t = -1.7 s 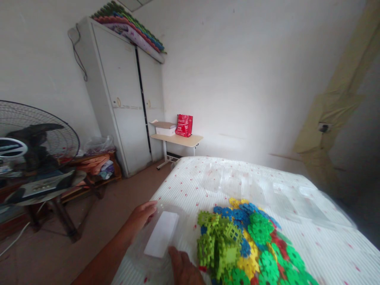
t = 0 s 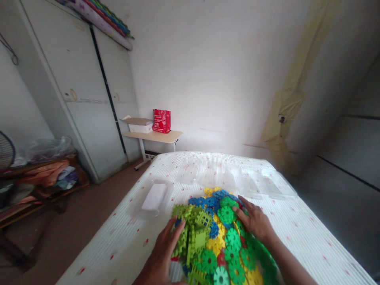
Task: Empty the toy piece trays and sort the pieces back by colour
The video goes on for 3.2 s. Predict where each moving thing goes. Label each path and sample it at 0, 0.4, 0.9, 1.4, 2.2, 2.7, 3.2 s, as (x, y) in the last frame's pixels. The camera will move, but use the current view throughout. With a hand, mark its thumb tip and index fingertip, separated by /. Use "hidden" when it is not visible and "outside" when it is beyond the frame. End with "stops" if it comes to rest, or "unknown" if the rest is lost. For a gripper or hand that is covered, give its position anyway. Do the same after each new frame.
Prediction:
left hand: (180, 277)/(179, 225) (192, 263)/(197, 223) (211, 262)/(204, 226) (200, 268)/(209, 245) (191, 238)/(186, 211) (199, 238)/(187, 208) (203, 239)/(190, 208)
right hand: (238, 206)/(240, 197) (225, 223)/(225, 203) (223, 227)/(217, 205) (218, 205)/(211, 198) (204, 206)/(209, 194) (204, 209)/(208, 195) (209, 211)/(206, 196)

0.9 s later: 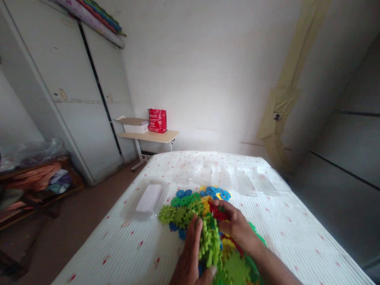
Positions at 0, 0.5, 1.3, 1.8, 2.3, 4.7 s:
left hand: (207, 262)/(199, 226) (196, 268)/(204, 245) (187, 238)/(182, 212) (195, 238)/(183, 208) (199, 239)/(186, 208) unknown
right hand: (219, 226)/(212, 205) (213, 204)/(206, 197) (200, 206)/(205, 193) (200, 208)/(204, 194) (205, 211)/(202, 196) (236, 268)/(232, 221)

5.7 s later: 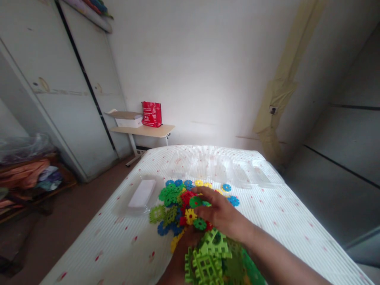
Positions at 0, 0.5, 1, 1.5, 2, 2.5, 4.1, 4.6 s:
pile of colourful toy pieces: (201, 230) (203, 230) (202, 232) (201, 226) (198, 231) (200, 229) (193, 230) (194, 230)
right hand: (198, 209)/(192, 192) outside/(236, 241) (237, 282)/(236, 244) (211, 237)/(217, 200) (219, 193)/(220, 188) (201, 202)/(204, 190) (164, 208)/(167, 192) (167, 214)/(170, 198)

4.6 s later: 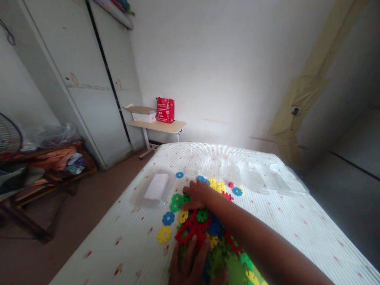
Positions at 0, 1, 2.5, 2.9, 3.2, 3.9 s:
pile of colourful toy pieces: (208, 230) (220, 227) (227, 230) (224, 230) stops
right hand: (182, 210)/(184, 194) (219, 208)/(215, 202) (271, 256)/(264, 230) (266, 226)/(259, 214) (254, 207)/(248, 197) (229, 197)/(227, 186)

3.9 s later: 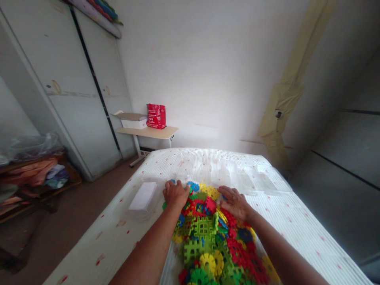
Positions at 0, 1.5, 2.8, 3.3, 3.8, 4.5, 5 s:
pile of colourful toy pieces: (213, 235) (214, 256) (215, 241) (220, 241) (220, 241) (218, 238) (219, 248)
lime green square toy piece: hidden hidden hidden (244, 253) (244, 253) (239, 249) (240, 236)
left hand: (188, 185)/(180, 186) (206, 234)/(212, 214) (203, 251)/(206, 228) (180, 233)/(185, 222) (181, 227)/(184, 219) (183, 228)/(185, 225) (185, 229)/(187, 227)
right hand: (218, 201)/(216, 190) outside/(231, 284) (243, 257)/(239, 233) (263, 231)/(257, 221) (253, 226)/(249, 225) (248, 255)/(256, 259) (244, 237)/(251, 245)

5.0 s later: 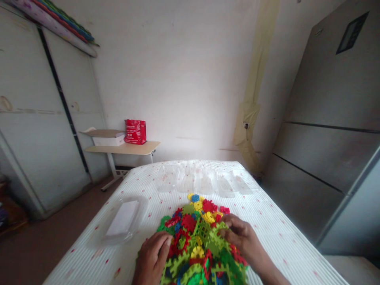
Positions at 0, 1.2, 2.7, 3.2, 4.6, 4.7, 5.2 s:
lime green square toy piece: (220, 233) (244, 185) stops
lime green square toy piece: hidden hidden (168, 249) (163, 258) (173, 240) (177, 243) (231, 191)
right hand: (222, 232)/(228, 237) (247, 180)/(245, 176) (245, 214)/(243, 212) (246, 214)/(243, 213) (191, 255)/(182, 231) (191, 258)/(183, 234) (232, 194)/(234, 197)

